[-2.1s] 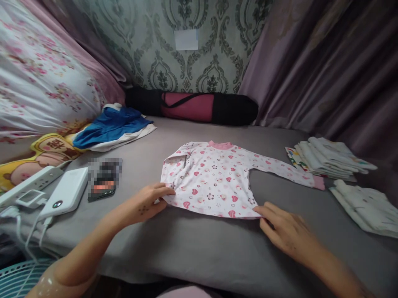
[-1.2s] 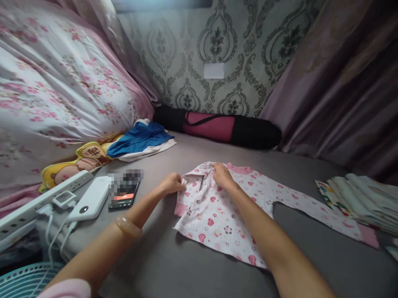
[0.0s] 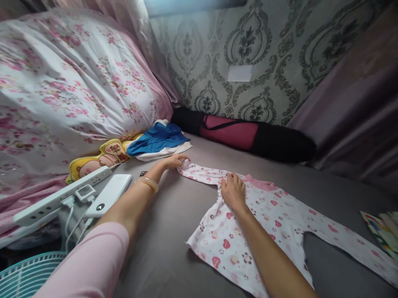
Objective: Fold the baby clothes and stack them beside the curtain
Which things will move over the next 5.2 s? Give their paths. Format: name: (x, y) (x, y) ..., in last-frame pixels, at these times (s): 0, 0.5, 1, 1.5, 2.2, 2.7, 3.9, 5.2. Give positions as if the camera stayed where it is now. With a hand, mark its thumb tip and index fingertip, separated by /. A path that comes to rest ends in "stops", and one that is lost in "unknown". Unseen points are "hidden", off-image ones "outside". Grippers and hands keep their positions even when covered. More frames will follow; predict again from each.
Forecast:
pink and white patterned baby shirt: (255, 223) (254, 228) (252, 229) (248, 228) (252, 228) (251, 229) (253, 233) (247, 229)
left hand: (182, 165)/(188, 162) (181, 154)/(178, 154) (177, 157)/(177, 154) (179, 153)/(178, 150) (181, 152)/(177, 148) (203, 204)/(191, 211) (200, 242)/(194, 224) outside
right hand: (224, 180)/(227, 174) (223, 179)/(228, 172) (222, 178)/(227, 171) (222, 175)/(228, 169) (222, 175)/(228, 170) (220, 199)/(217, 188) (309, 274)/(300, 264) (307, 231)/(312, 245)

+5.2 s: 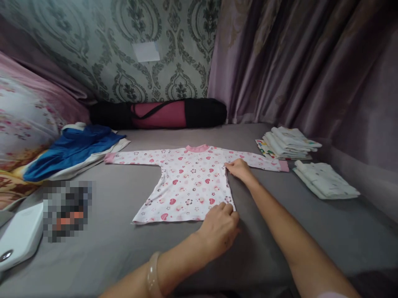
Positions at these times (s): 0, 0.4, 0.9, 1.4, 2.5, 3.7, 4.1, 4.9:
left hand: (240, 230)/(236, 224) (236, 219)/(235, 220) (237, 225)/(236, 226) (184, 202)/(182, 186) (170, 199)/(171, 189) (166, 200)/(173, 192) (166, 200)/(173, 193) (168, 202)/(174, 194)
right hand: (226, 164)/(231, 171) (226, 165)/(228, 167) (229, 164)/(229, 165) (201, 188)/(203, 174) (179, 171)/(178, 161) (198, 155)/(204, 147) (178, 157)/(184, 150) (196, 151)/(206, 145)

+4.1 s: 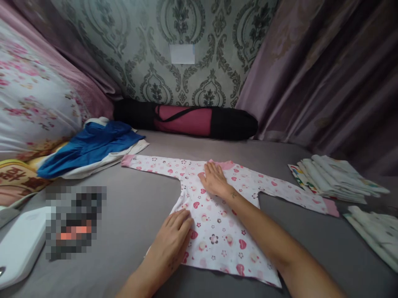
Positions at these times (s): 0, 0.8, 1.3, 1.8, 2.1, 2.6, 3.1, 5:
pink and white patterned baby shirt: (219, 212) (219, 212) (218, 213) (220, 212) (219, 213) (219, 213) hidden (245, 222)
left hand: (187, 231)/(196, 223) (189, 235)/(196, 225) (191, 235)/(196, 224) (190, 235)/(196, 224) (192, 237)/(197, 225) (193, 237)/(197, 226) (198, 234)/(199, 231) unknown
right hand: (201, 173)/(206, 164) (220, 168)/(231, 162) (251, 171)/(248, 170) (253, 172)/(252, 168) (245, 177)/(253, 172) (281, 190)/(290, 186) unknown

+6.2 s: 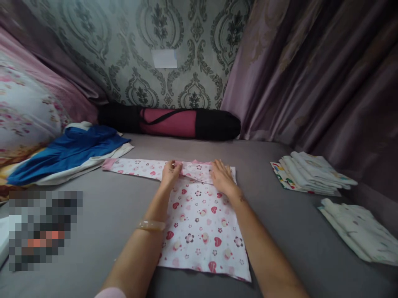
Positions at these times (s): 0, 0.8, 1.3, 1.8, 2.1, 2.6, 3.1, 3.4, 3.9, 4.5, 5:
left hand: (181, 164)/(180, 164) (199, 175)/(192, 165) (195, 173)/(185, 164) (190, 171)/(184, 163) (188, 168)/(187, 160) (188, 171)/(183, 164) (189, 172)/(183, 164) (188, 172)/(183, 164) (186, 174)/(184, 164) (140, 166)/(144, 163) (110, 167)/(103, 168)
right hand: (213, 171)/(212, 163) (203, 176)/(211, 166) (218, 174)/(230, 168) (229, 172)/(239, 169) (201, 174)/(204, 164) (193, 177)/(200, 167) (218, 177)/(228, 170) (225, 174)/(235, 170) (187, 166)/(185, 164) (173, 176)/(179, 166) (168, 178)/(172, 168)

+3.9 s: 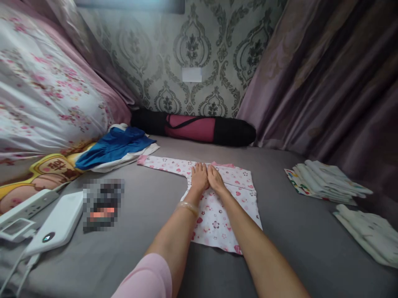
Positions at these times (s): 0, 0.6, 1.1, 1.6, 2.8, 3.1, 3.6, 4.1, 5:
left hand: (207, 174)/(204, 165) (169, 163)/(171, 161) (144, 162)/(137, 163) unknown
right hand: (209, 166)/(206, 165) (197, 174)/(200, 166) (192, 175)/(194, 168) (192, 175)/(194, 168) unknown

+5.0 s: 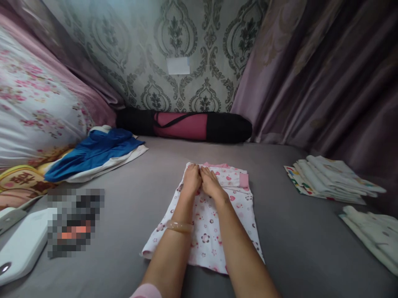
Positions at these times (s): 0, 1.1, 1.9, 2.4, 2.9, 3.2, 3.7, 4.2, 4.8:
left hand: (199, 170)/(202, 169) (199, 176)/(197, 167) (186, 189)/(187, 178) (187, 193)/(191, 182) (186, 193)/(190, 183) (186, 192)/(187, 177) (184, 191)/(184, 173) (187, 193)/(185, 178) (161, 239)/(171, 218)
right hand: (203, 178)/(199, 168) (232, 182)/(239, 174) (225, 174)/(234, 168) (214, 173)/(220, 166) (198, 172)/(201, 165) (187, 173)/(191, 163) (185, 171)/(187, 164) (221, 232)/(218, 209) (264, 290)/(251, 261)

